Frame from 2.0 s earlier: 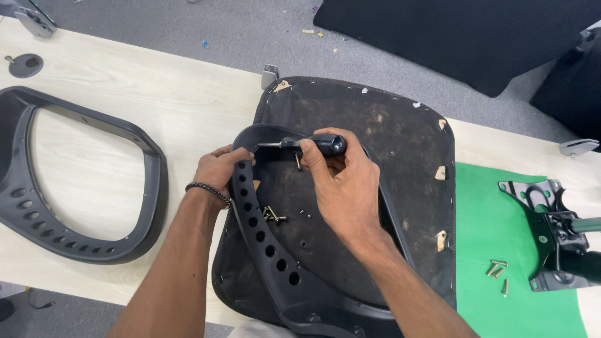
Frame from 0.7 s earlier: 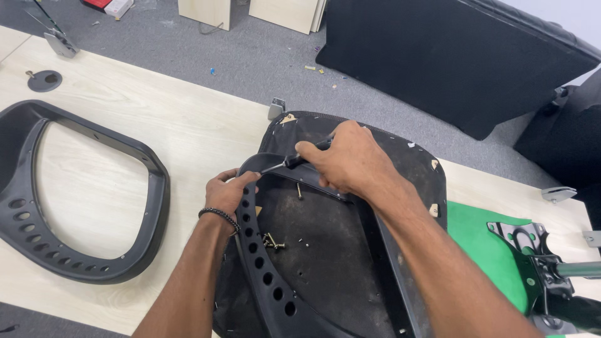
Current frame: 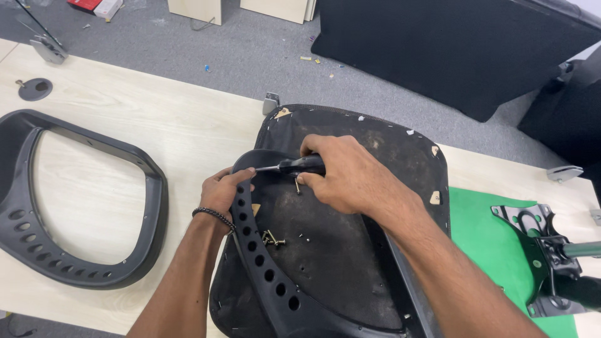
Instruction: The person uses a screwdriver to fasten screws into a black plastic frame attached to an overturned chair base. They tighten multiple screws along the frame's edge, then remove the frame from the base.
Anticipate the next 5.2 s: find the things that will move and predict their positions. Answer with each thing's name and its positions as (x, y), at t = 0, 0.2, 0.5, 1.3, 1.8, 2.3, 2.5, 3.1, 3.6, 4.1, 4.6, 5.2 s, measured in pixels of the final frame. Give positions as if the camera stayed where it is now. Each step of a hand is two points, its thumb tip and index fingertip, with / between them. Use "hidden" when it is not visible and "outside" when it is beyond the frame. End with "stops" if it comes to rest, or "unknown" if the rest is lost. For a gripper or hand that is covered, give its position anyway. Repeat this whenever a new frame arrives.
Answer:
right hand: (300, 178)/(307, 169) (305, 185)/(309, 169) (301, 159)/(314, 179) (295, 170)/(295, 162) (300, 165)/(318, 196) (298, 170)/(303, 167) (300, 175)/(305, 177) (303, 179)/(309, 178) (308, 180)/(314, 179) (307, 179)/(314, 177) (307, 178)/(311, 170) (287, 177)/(312, 175)

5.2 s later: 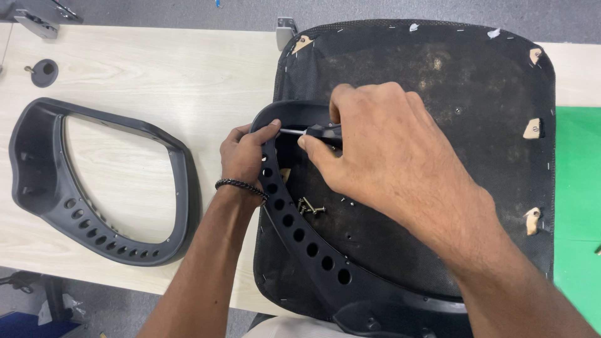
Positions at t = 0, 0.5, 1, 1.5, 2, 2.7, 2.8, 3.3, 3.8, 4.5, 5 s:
black-handled screwdriver: (321, 134) (320, 143) (320, 126) (327, 133) (316, 134) (307, 134) (307, 134) (297, 131) (318, 129) (302, 157) (302, 179)
black plastic armrest frame with holes: (316, 251) (314, 251) (315, 250) (317, 250) (316, 251) (314, 252) (314, 253) (318, 254) (319, 252) (337, 276) (348, 289)
left hand: (273, 125)/(265, 130) (272, 124)/(265, 130) (272, 125)/(263, 129) (253, 115)/(272, 131) (248, 116)/(267, 142) (246, 118)/(265, 142) (246, 119)/(265, 140) (250, 120)/(267, 136) (270, 142)/(240, 111) (271, 166)/(266, 155) (274, 186)/(271, 166)
right hand: (313, 141)/(346, 130) (339, 156)/(344, 160) (338, 136)/(334, 114) (341, 140)/(344, 131) (336, 129)/(344, 141) (318, 145)/(317, 127) (318, 145)/(315, 126) (340, 136)/(311, 128) (346, 151)/(344, 130) (308, 133)/(340, 140) (311, 171)/(351, 198)

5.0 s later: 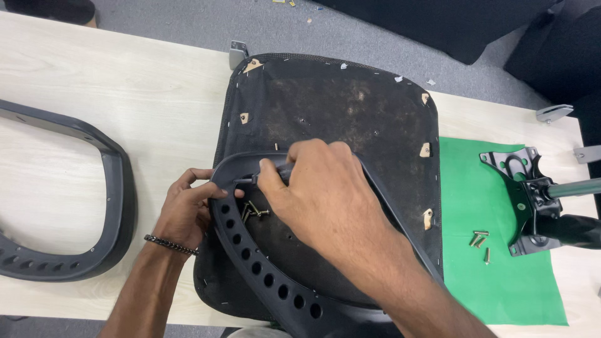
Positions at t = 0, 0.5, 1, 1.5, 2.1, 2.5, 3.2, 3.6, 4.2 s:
black-handled screwdriver: (257, 178) (260, 180) (267, 176) (274, 163) (260, 170) (262, 177) (269, 174) (250, 191) (268, 189)
left hand: (220, 193)/(218, 176) (213, 170)/(232, 185) (209, 172)/(218, 181) (207, 171)/(216, 177) (208, 168)/(216, 179) (207, 169)/(218, 177) (210, 168)/(220, 180) (211, 171)/(223, 180) (206, 169)/(219, 175)
right hand: (266, 171)/(297, 197) (265, 196)/(272, 182) (278, 196)/(280, 153) (259, 166)/(272, 156) (267, 186)/(273, 181) (279, 175)/(295, 198) (273, 185)/(278, 171) (266, 182)/(290, 160) (273, 205)/(274, 186)

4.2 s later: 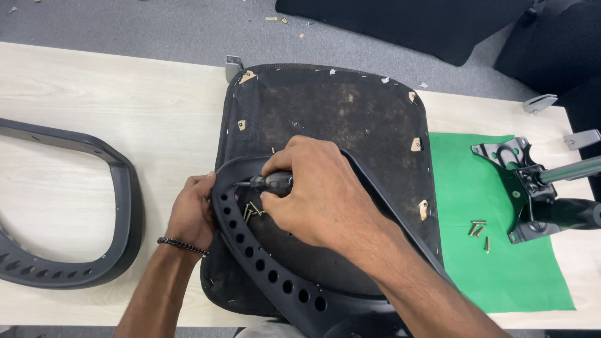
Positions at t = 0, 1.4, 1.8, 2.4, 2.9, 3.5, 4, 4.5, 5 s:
black-handled screwdriver: (265, 183) (264, 182) (269, 181) (281, 175) (263, 180) (276, 180) (272, 176) (276, 176) (282, 178)
left hand: (207, 174)/(220, 179) (206, 174)/(221, 180) (207, 173)/(221, 181) (210, 173)/(222, 182) (211, 177)/(222, 182) (210, 174)/(224, 181) (210, 171)/(230, 181) (211, 171)/(228, 180) (219, 170)/(224, 179)
right hand: (270, 196)/(270, 181) (266, 193)/(275, 186) (245, 189)/(287, 202) (254, 179)/(294, 205) (227, 190)/(264, 179) (256, 186)/(290, 186) (266, 189)/(275, 160) (270, 189)/(271, 153) (274, 179)/(284, 181)

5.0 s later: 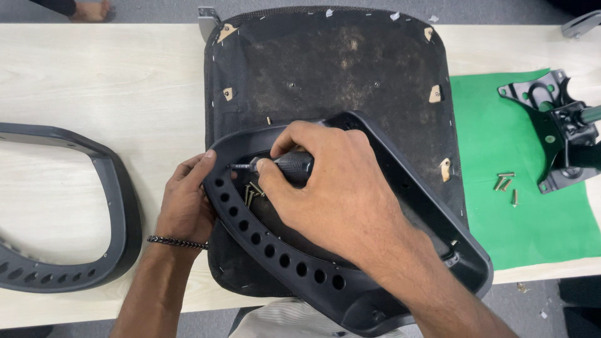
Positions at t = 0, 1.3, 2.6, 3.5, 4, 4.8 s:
left hand: (206, 152)/(215, 158) (222, 163)/(209, 154) stops
right hand: (267, 172)/(281, 169) (273, 167)/(303, 175) (250, 166)/(271, 169) (260, 165)/(279, 171) (260, 168)/(290, 169) (263, 176)/(285, 173)

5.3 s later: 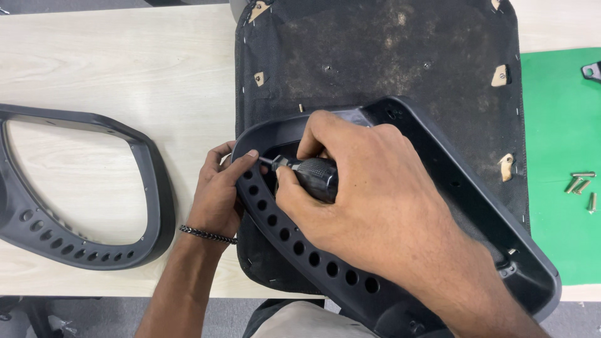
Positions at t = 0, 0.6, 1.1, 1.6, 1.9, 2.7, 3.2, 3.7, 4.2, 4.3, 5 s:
black-handled screwdriver: (300, 172) (303, 171) (301, 169) (294, 176) (296, 175) (301, 165) (303, 169) (310, 169) (315, 165) (317, 163) (294, 189)
left hand: (253, 154)/(243, 146) (244, 147)/(243, 146) (241, 145)/(243, 146) (253, 154)/(240, 146) (253, 151)/(242, 146) (252, 152)/(247, 147) (253, 152)/(247, 146) (254, 154)/(249, 147) (251, 156)/(252, 147) (247, 153)/(251, 149) (237, 154)/(246, 154)
right hand: (285, 181)/(308, 177) (303, 196)/(299, 169) (290, 177)/(326, 208) (275, 194)/(294, 174) (279, 179)/(301, 178) (273, 184)/(288, 153) (284, 187)/(292, 159) (286, 168)/(307, 166) (278, 182)/(296, 132) (312, 188)/(338, 164) (296, 191)/(310, 182)

